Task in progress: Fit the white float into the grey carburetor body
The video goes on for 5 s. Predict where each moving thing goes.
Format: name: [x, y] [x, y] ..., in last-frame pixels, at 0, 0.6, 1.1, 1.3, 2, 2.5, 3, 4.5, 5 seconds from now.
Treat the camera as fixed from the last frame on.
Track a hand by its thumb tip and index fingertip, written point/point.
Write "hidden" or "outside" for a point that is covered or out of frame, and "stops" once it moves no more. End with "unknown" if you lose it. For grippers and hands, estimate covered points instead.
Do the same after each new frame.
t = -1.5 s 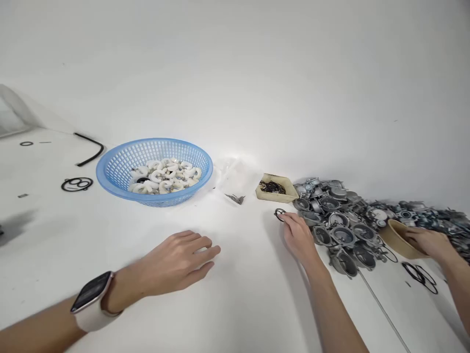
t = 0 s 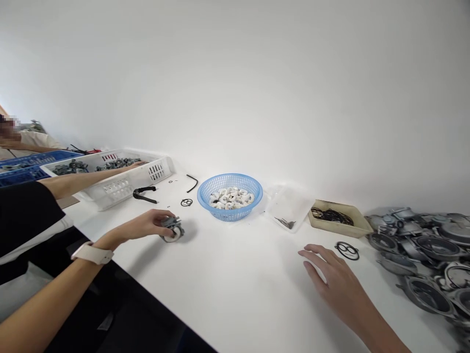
grey carburetor body with white float: [172, 228] [282, 264] [280, 264] [281, 267] [276, 277] [278, 273] [276, 272] [279, 276] [279, 278]
left hand: [176, 232]/[178, 223] [282, 256]/[282, 257] [272, 242]/[279, 263] [273, 257]/[274, 261] [270, 254]/[271, 263] [274, 276]/[282, 258] [276, 275]/[286, 263] [271, 291]/[284, 262] [272, 291]/[283, 264]
right hand: [308, 261]/[299, 254] [281, 277]/[283, 252] [281, 277]/[280, 255] [283, 278]/[280, 256] [277, 307]/[273, 253] [268, 299]/[280, 261] [266, 302]/[281, 254] [291, 289]/[284, 265] [294, 291]/[287, 274]

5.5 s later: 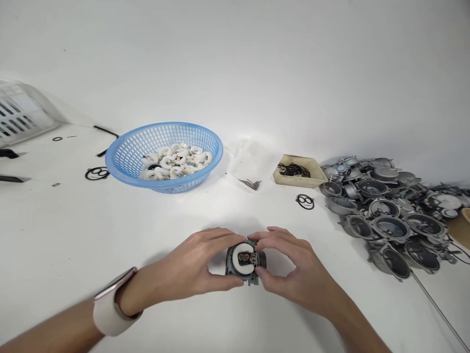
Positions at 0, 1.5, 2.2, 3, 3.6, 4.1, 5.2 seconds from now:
left hand: [244, 284]/[251, 244] [244, 280]/[250, 244] [254, 278]/[252, 248] [257, 272]/[251, 247] [252, 252]/[253, 242] [251, 263]/[251, 236] [246, 270]/[250, 247]
right hand: [263, 265]/[256, 257] [263, 268]/[253, 255] [265, 267]/[256, 258] [264, 265]/[256, 251] [261, 253]/[251, 248] [260, 257]/[256, 253] [260, 266]/[257, 255]

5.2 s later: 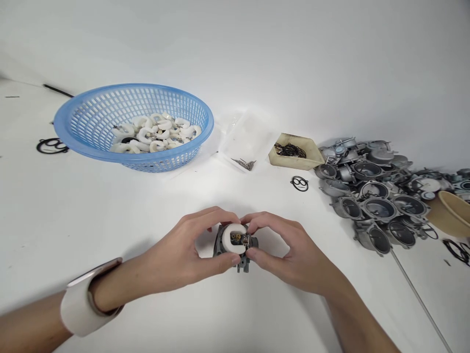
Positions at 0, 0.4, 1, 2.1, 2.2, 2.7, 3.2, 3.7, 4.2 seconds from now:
grey carburetor body with white float: [236, 243] [235, 252] [235, 252] [232, 256] [232, 257] [231, 255] [230, 257] [230, 247] [229, 241]
left hand: [236, 254]/[242, 231] [226, 264]/[238, 244] [235, 271]/[242, 236] [230, 264]/[236, 249] [230, 265]/[236, 250] [232, 271]/[236, 249] [230, 271]/[236, 250] [234, 254]/[235, 229] [237, 256]/[235, 225]
right hand: [251, 250]/[249, 239] [251, 263]/[250, 251] [252, 265]/[250, 252] [256, 264]/[252, 266] [256, 265]/[251, 267] [257, 265]/[250, 266] [254, 262]/[249, 266] [254, 258]/[244, 244] [250, 245]/[240, 235]

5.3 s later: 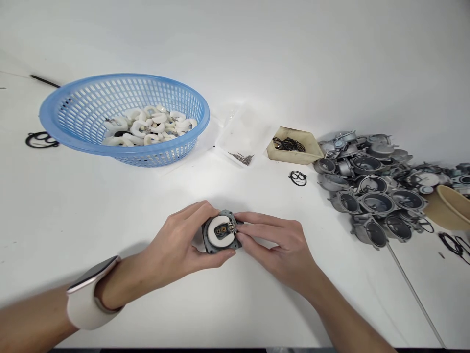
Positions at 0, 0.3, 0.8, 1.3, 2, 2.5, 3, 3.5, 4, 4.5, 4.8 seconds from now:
grey carburetor body with white float: [221, 232] [221, 232] [223, 233] [223, 230] [223, 231] [223, 232] [224, 233] [218, 229] [226, 241] [226, 251] [232, 244]
left hand: [231, 245]/[222, 225] [232, 244]/[221, 226] [228, 247]/[224, 223] [229, 248]/[226, 221] [228, 249]/[227, 218] [225, 252]/[229, 220] [222, 248]/[229, 222] [217, 210]/[216, 219] [218, 248]/[229, 221] [209, 243]/[213, 251] [224, 256]/[227, 219]
right hand: [243, 234]/[232, 233] [243, 234]/[231, 233] [238, 254]/[234, 220] [238, 241]/[234, 224] [237, 243]/[233, 225] [239, 240]/[236, 226] [230, 271]/[234, 223] [231, 264]/[238, 202] [232, 251]/[229, 215] [239, 257]/[230, 233] [231, 269]/[234, 219]

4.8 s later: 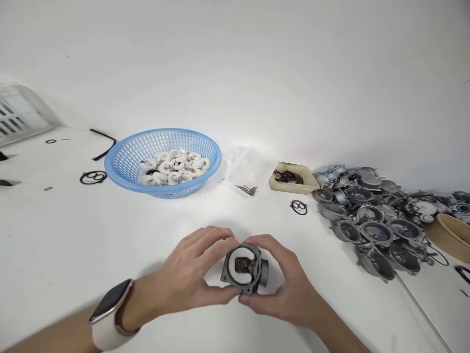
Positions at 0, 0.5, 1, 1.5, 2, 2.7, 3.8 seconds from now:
grey carburetor body with white float: [244, 269] [230, 282] [230, 283] [230, 282] [239, 279] [258, 252] outside
left hand: [237, 281]/[239, 245] [231, 281]/[242, 273] [226, 291]/[240, 279] [226, 289]/[240, 279] [234, 272]/[240, 265] [227, 236]/[231, 222] [237, 275]/[250, 251]
right hand: [244, 295]/[245, 245] [233, 314]/[226, 265] [236, 311]/[223, 267] [236, 312]/[224, 265] [239, 314]/[233, 260] [257, 276]/[255, 230] outside

